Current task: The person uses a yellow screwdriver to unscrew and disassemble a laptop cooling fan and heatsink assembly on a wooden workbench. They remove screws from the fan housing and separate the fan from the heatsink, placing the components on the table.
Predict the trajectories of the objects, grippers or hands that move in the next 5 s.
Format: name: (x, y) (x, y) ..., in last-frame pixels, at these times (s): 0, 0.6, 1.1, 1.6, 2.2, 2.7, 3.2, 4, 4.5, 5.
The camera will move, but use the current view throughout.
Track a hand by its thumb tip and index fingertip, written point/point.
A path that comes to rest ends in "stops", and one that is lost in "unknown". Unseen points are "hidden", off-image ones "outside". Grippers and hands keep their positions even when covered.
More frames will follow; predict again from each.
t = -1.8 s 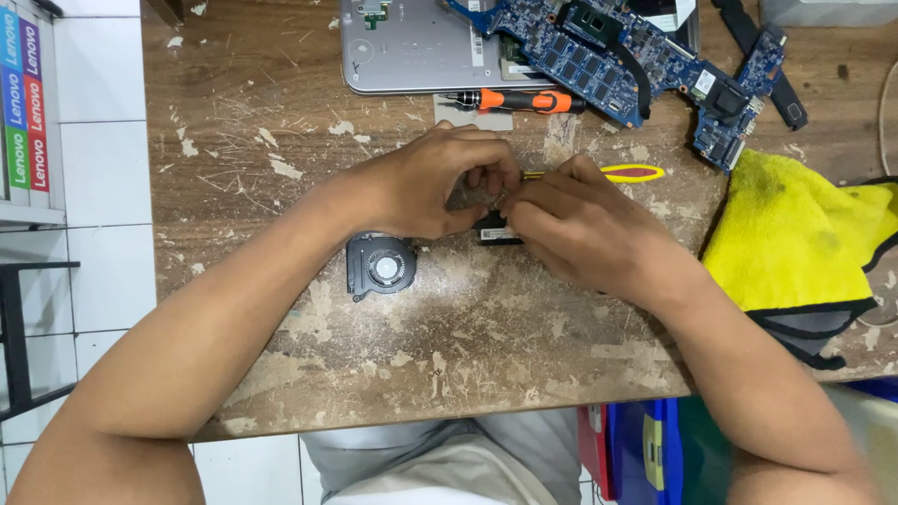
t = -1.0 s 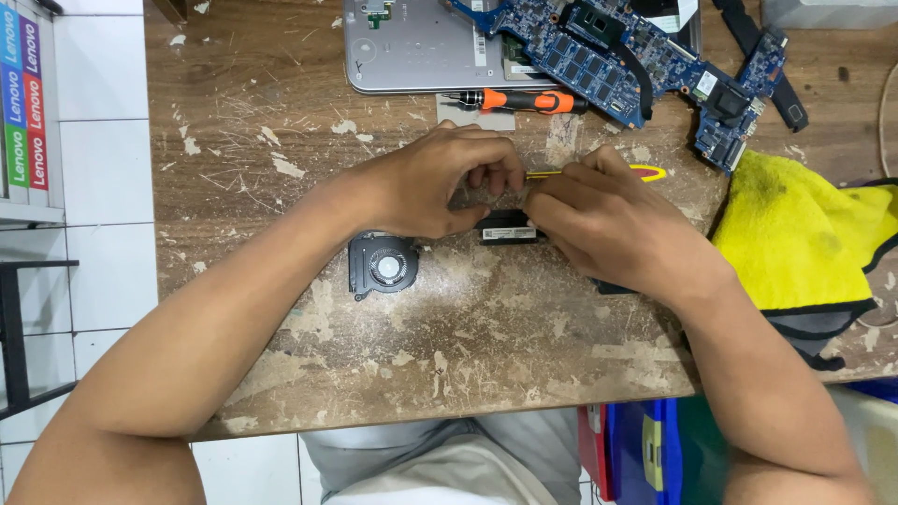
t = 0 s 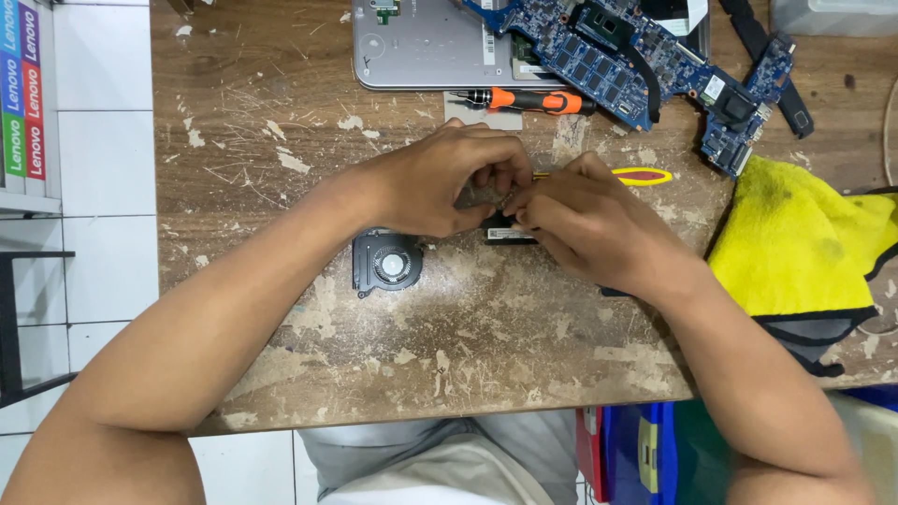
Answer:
yellow and red toothbrush: (617, 175) (617, 175) (617, 175) (617, 175) (617, 175) (617, 175) (559, 177) (576, 185) (569, 219) (558, 211)
small black brush: hidden hidden hidden (537, 204) hidden hidden hidden (553, 183) stops
left hand: (488, 210)/(518, 198) (470, 217)/(522, 189) (482, 231)/(530, 188) (489, 234)/(534, 181) (484, 234)/(534, 182) (486, 233)/(535, 184) (487, 238)/(504, 206) (489, 240)/(498, 209) (488, 248)/(494, 204) (483, 250)/(496, 200)
right hand: (531, 215)/(540, 229) (515, 219)/(530, 225) (538, 211)/(557, 216) (542, 216)/(557, 210) (515, 241)/(522, 245) (546, 236)/(552, 231) (583, 196)/(574, 179) (577, 194)/(566, 180) (585, 220)/(576, 222) (576, 215)/(566, 216)

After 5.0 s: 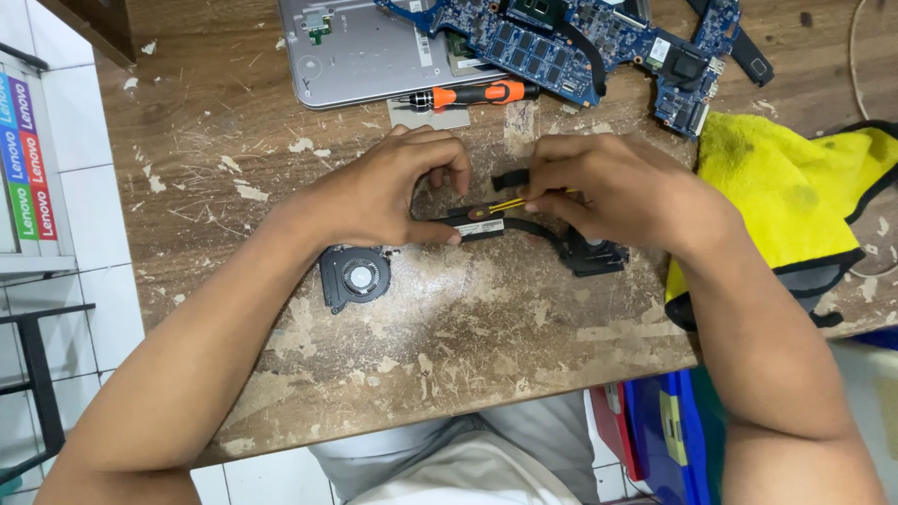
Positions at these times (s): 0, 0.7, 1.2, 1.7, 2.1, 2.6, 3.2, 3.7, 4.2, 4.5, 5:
left hand: (453, 250)/(459, 199) (452, 246)/(460, 195) (454, 245)/(466, 195) (452, 249)/(468, 192) (455, 245)/(477, 188) (455, 250)/(477, 189) (454, 249)/(476, 190) (458, 249)/(479, 191) (462, 250)/(478, 197) stops
right hand: (542, 202)/(533, 205) (541, 200)/(529, 205) (531, 204)/(520, 205) (526, 188)/(525, 189) (555, 190)/(549, 198) (547, 199)/(541, 205) (537, 200)/(528, 204) (545, 192)/(538, 188) (530, 198)/(535, 193) stops

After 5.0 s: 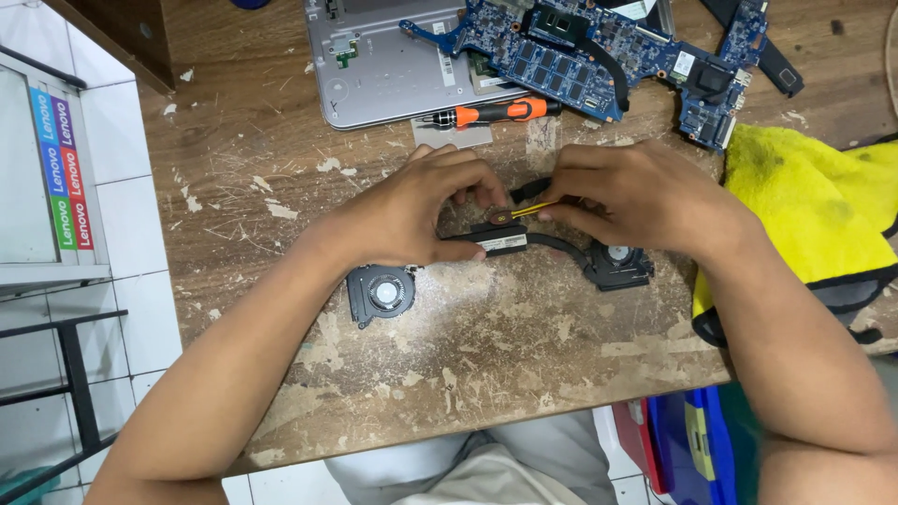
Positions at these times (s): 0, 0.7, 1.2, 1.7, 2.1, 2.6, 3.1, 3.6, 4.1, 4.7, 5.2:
yellow and red toothbrush: (544, 205) (542, 205) (542, 213) (528, 213) (525, 213) (518, 207) (527, 181) (530, 177) (533, 182) (549, 205) (548, 208)
left hand: (479, 263)/(497, 213) (481, 261)/(498, 211) (479, 270)/(501, 207) (477, 271)/(501, 202) (479, 273)/(502, 200) (478, 270)/(503, 198) (491, 249)/(503, 187) (492, 216)/(497, 186) (483, 213)/(487, 200) (474, 200)/(483, 199) (498, 245)/(503, 216)
right hand: (550, 210)/(552, 201) (542, 212)/(547, 202) (542, 222)/(552, 219) (532, 218)/(546, 217) (528, 219)/(536, 218) (520, 213)/(533, 208) (528, 183)/(534, 183) (526, 186)/(534, 175) (536, 196)/(538, 177) (549, 217)/(544, 201) (562, 218)/(577, 210)

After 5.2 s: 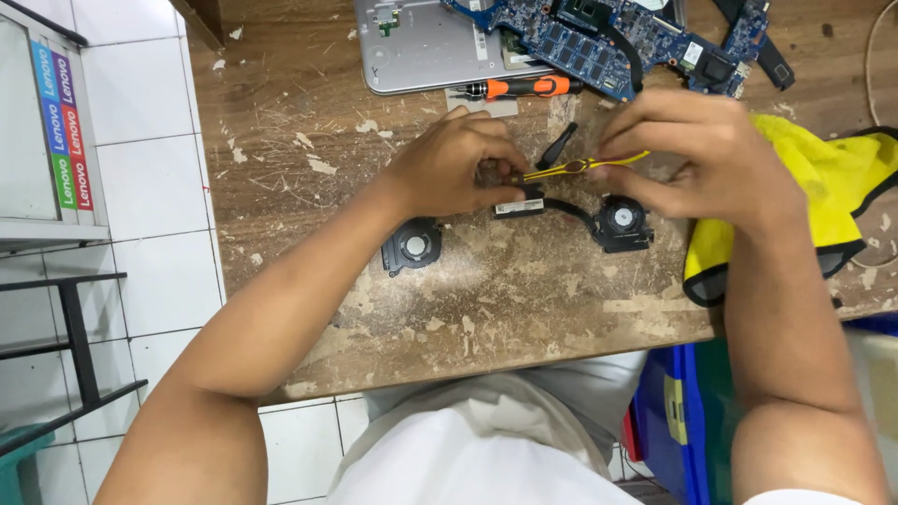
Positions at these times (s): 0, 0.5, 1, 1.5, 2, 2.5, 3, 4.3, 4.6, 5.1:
yellow and red toothbrush: (575, 166) (575, 160) (517, 133) (498, 144) (479, 154) (466, 175) (455, 206) (490, 230) (507, 238) (582, 164)
left hand: (522, 203)/(526, 177) (525, 150)/(531, 145) (486, 44)/(510, 61) (527, 150)/(512, 149) (501, 167)/(495, 166) (503, 193)/(506, 195) (498, 222)/(511, 221) (513, 196)/(522, 131) (500, 201)/(476, 161) (513, 219)/(503, 189)
right hand: (593, 171)/(607, 164) (504, 390)/(492, 380) (477, 379)/(468, 369) (494, 342)/(485, 338) (493, 336)/(484, 333) (501, 333)/(492, 330) (512, 334)/(504, 330) (538, 304)/(516, 282) (498, 294)/(479, 245) (584, 170)/(573, 176)

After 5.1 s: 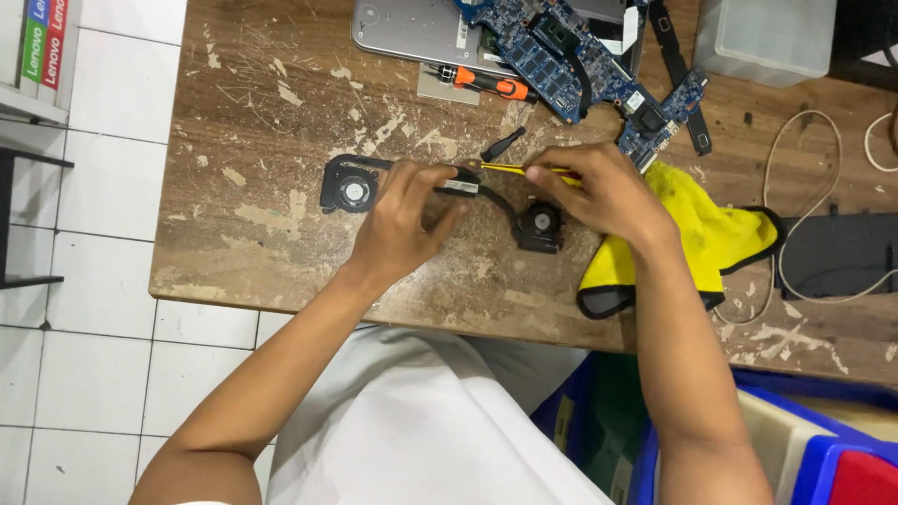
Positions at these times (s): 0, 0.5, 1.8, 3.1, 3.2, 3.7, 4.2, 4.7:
yellow and red toothbrush: (533, 171) (535, 173) (526, 174) (522, 178) (516, 178) (500, 176) (499, 177) (507, 180)
left hand: (461, 208)/(456, 174) (463, 204)/(454, 154) (462, 201)/(485, 135) (453, 204)/(477, 132) (452, 205)/(477, 131) (449, 204)/(474, 131) (448, 201)/(474, 137) (450, 205)/(476, 140)
right hand: (532, 177)/(522, 180) (527, 180)/(514, 169) (519, 176)/(509, 167) (520, 180)/(517, 177) (510, 179)/(507, 177) stops

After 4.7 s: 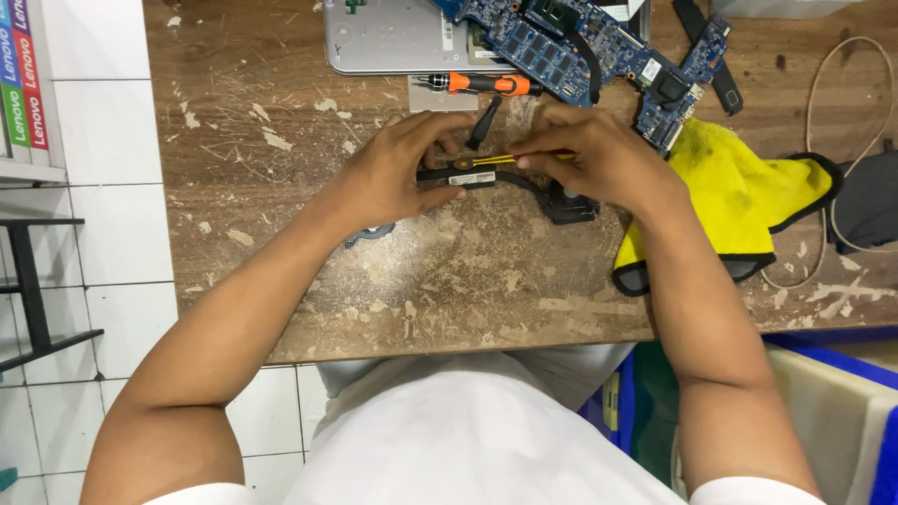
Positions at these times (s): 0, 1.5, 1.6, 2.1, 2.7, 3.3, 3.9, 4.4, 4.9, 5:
yellow and red toothbrush: (515, 159) (531, 151) (533, 151) (534, 150) (536, 151) (537, 154) (540, 159) (528, 161) (507, 168) (519, 166)
left hand: (459, 195)/(475, 122) (459, 199)/(470, 137) (459, 198)/(472, 137) (460, 200)/(470, 143) (461, 204)/(471, 150) (462, 210)/(473, 133) (447, 221)/(478, 140) (437, 173)/(485, 136) (439, 134)/(481, 131) (438, 133)/(482, 131)
right hand: (516, 161)/(509, 154) (530, 161)/(515, 141) (530, 160)/(515, 140) (532, 160)/(517, 141) (532, 160)/(519, 142) (533, 165)/(522, 147) (531, 163)/(530, 155) (522, 172)/(528, 164) (500, 178)/(509, 167) (518, 174)/(528, 167)

